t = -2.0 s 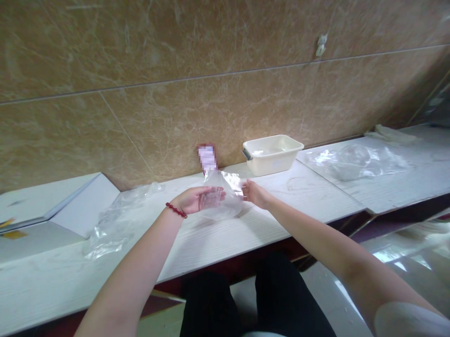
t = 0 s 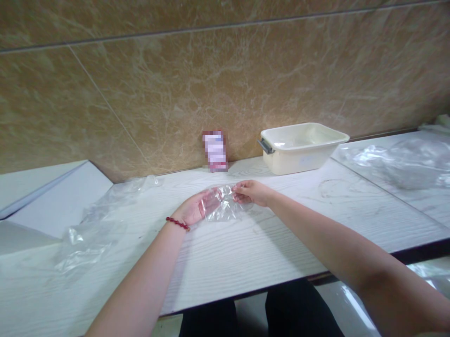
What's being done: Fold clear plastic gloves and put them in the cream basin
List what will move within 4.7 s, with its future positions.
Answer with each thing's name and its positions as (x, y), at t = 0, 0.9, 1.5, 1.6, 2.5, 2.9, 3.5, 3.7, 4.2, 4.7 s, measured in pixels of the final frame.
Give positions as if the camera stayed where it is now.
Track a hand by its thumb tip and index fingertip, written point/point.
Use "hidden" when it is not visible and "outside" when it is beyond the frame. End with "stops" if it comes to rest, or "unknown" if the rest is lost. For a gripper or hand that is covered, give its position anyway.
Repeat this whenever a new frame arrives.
clear plastic glove: (223, 203) (223, 198) (226, 197) (225, 197) (226, 196) (226, 196) (228, 196) (224, 202) stops
left hand: (210, 194)/(218, 188) (212, 197)/(215, 187) (206, 191)/(212, 180) (209, 188)/(217, 185) (216, 202)/(218, 189) (213, 203)/(217, 189) (221, 204)/(219, 191) (225, 207)/(226, 193) (224, 206)/(224, 193) (223, 200)/(226, 185)
right hand: (233, 190)/(235, 191) (236, 186)/(234, 185) (240, 186)/(241, 186) (240, 186)/(242, 185) (237, 183)/(236, 181) (237, 184)/(239, 182) (243, 181)/(238, 178) (227, 201)/(221, 192) (228, 204)/(225, 193) (231, 204)/(228, 191)

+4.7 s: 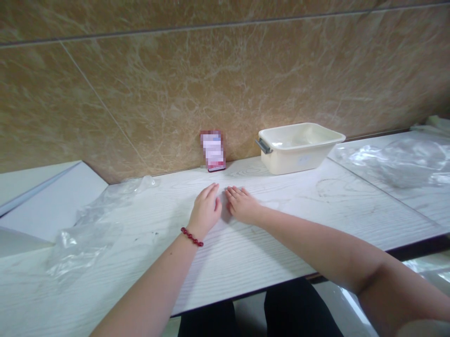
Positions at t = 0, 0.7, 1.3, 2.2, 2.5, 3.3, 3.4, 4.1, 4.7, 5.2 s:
left hand: (221, 200)/(224, 186) (224, 205)/(229, 191) (225, 204)/(226, 192) (224, 210)/(219, 195) (220, 215)/(212, 196) (206, 197)/(207, 197) (205, 196)/(206, 197) (211, 198)/(209, 200) (214, 194)/(213, 194) (218, 195)/(216, 193)
right hand: (229, 204)/(226, 192) (230, 204)/(225, 192) (228, 204)/(226, 192) (228, 204)/(227, 191) (227, 204)/(228, 190) (229, 205)/(231, 189) (229, 204)/(231, 189) (231, 198)/(232, 186) (230, 192)/(231, 182) (228, 194)/(228, 193)

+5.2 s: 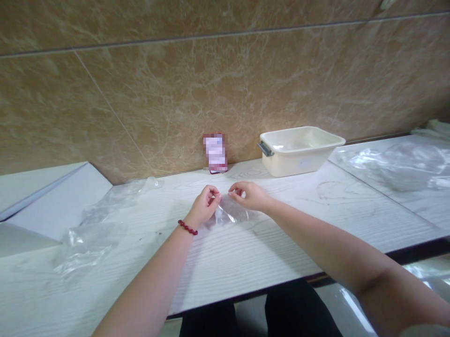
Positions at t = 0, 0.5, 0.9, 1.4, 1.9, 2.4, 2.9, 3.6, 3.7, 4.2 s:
clear plastic glove: (229, 209) (234, 215) (237, 223) (229, 199) (231, 198) (230, 200) (231, 196) (233, 188) (232, 184) (278, 114)
left hand: (220, 196)/(218, 194) (222, 196)/(218, 191) (227, 199)/(224, 195) (219, 192)/(213, 178) (224, 196)/(223, 186) (227, 200)/(223, 185) (225, 198)/(222, 182) stops
right hand: (230, 195)/(230, 194) (229, 203)/(234, 209) (231, 213)/(233, 217) (230, 190)/(227, 190) (229, 191)/(228, 192) (230, 194)/(230, 197) (233, 190)/(230, 192) (236, 183)/(236, 187) (237, 181)/(238, 185) (285, 119)/(282, 120)

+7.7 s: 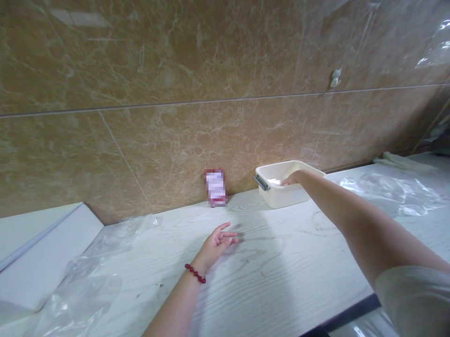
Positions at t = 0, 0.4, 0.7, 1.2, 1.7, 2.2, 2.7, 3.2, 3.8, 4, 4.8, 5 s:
clear plastic glove: (104, 249) (104, 249) (104, 249) (104, 249) (104, 249) (104, 249) (104, 249) (103, 246) (101, 249) (104, 246) (112, 253) (108, 259)
left hand: (232, 238)/(230, 224) (232, 238)/(231, 225) (232, 239)/(232, 228) (233, 239)/(234, 231) (231, 239)/(232, 231) (209, 233)/(210, 224) (142, 241)/(133, 232) (117, 244)/(107, 242) (118, 251)/(107, 245) (119, 251)/(107, 240) (112, 237)/(110, 241) (109, 234)/(108, 239)

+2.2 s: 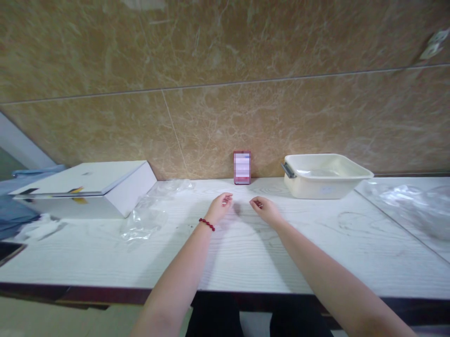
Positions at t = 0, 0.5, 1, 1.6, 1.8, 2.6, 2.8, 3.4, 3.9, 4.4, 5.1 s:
clear plastic glove: (156, 197) (156, 197) (158, 191) (157, 193) (159, 192) (164, 197) (162, 199) (186, 191) (239, 208) (242, 210) (247, 215)
left hand: (231, 201)/(232, 195) (182, 194)/(176, 187) (166, 193)/(160, 190) (166, 198)/(160, 192) (167, 198)/(160, 189) (163, 187)/(162, 189) (163, 184)/(161, 187) (180, 182)/(179, 177) (225, 195)/(227, 193) (235, 195)/(235, 197) (238, 196)/(238, 198)
right hand: (252, 203)/(250, 205) (251, 203)/(250, 205) (251, 204)/(249, 205) (251, 205)/(250, 206) (251, 204)/(249, 206) (251, 205)/(249, 206) (251, 204)/(250, 206) (249, 208)/(247, 205) (252, 204)/(253, 189) (255, 198)/(255, 199) (251, 212)/(247, 203)

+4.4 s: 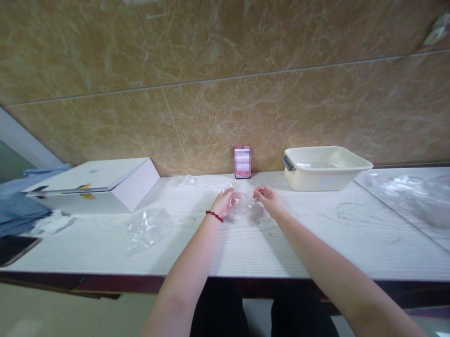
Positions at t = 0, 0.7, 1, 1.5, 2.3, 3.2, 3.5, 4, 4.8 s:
clear plastic glove: (243, 202) (247, 207) (250, 201) (251, 198) (250, 193) (245, 190) (250, 193) (259, 205) (253, 200)
left hand: (235, 189)/(235, 191) (239, 190)/(238, 192) (242, 190)/(238, 187) (234, 186)/(233, 185) (235, 188)/(234, 188) (223, 182)/(222, 183) (237, 185)/(235, 185) (242, 190)/(243, 184) (235, 202)/(233, 187)
right hand: (255, 191)/(255, 192) (251, 204)/(248, 196) (256, 197)/(254, 197) (261, 191)/(259, 190) (264, 189)/(262, 188) (283, 180)/(281, 183) (266, 186)/(268, 176) (255, 177)/(257, 175) (266, 166)/(267, 170)

